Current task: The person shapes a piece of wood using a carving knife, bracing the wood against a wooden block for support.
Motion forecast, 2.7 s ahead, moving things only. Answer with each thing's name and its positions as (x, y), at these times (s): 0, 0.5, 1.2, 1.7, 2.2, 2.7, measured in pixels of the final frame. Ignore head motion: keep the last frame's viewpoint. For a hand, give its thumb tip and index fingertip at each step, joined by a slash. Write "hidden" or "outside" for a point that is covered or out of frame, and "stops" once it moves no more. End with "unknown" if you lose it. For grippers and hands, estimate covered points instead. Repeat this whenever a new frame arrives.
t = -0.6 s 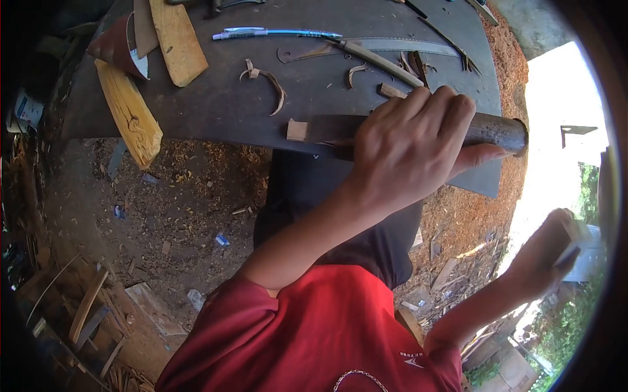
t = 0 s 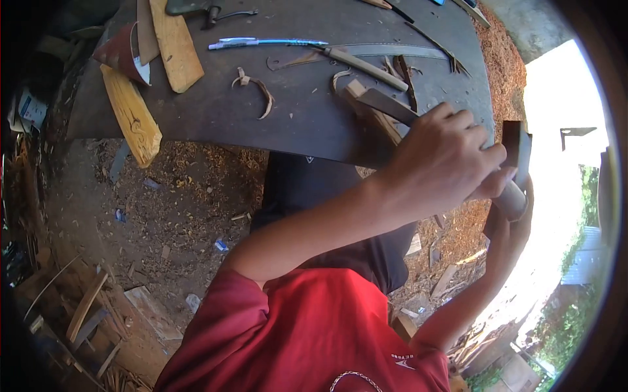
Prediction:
wooden-handled carving chisel: (456, 157) (532, 158) (396, 61) (406, 104) (370, 98) (348, 15)
dark rectangular wooden block: (514, 162) (488, 121) (498, 147) (498, 147) (500, 147) (498, 142)
thin curved wood strip: (391, 132) (391, 132) (373, 160) (530, 170) (538, 164) (510, 159)
left hand: (506, 178)/(478, 162) (515, 121)/(494, 128) outside/(422, 65) (419, 62)/(384, 75) (366, 73)/(362, 71) (429, 101)/(419, 86)
right hand: (507, 196)/(525, 176) (490, 159)/(517, 129) (406, 221)/(406, 217) (504, 230)/(499, 217) (517, 211)/(506, 196) (502, 204)/(505, 190)

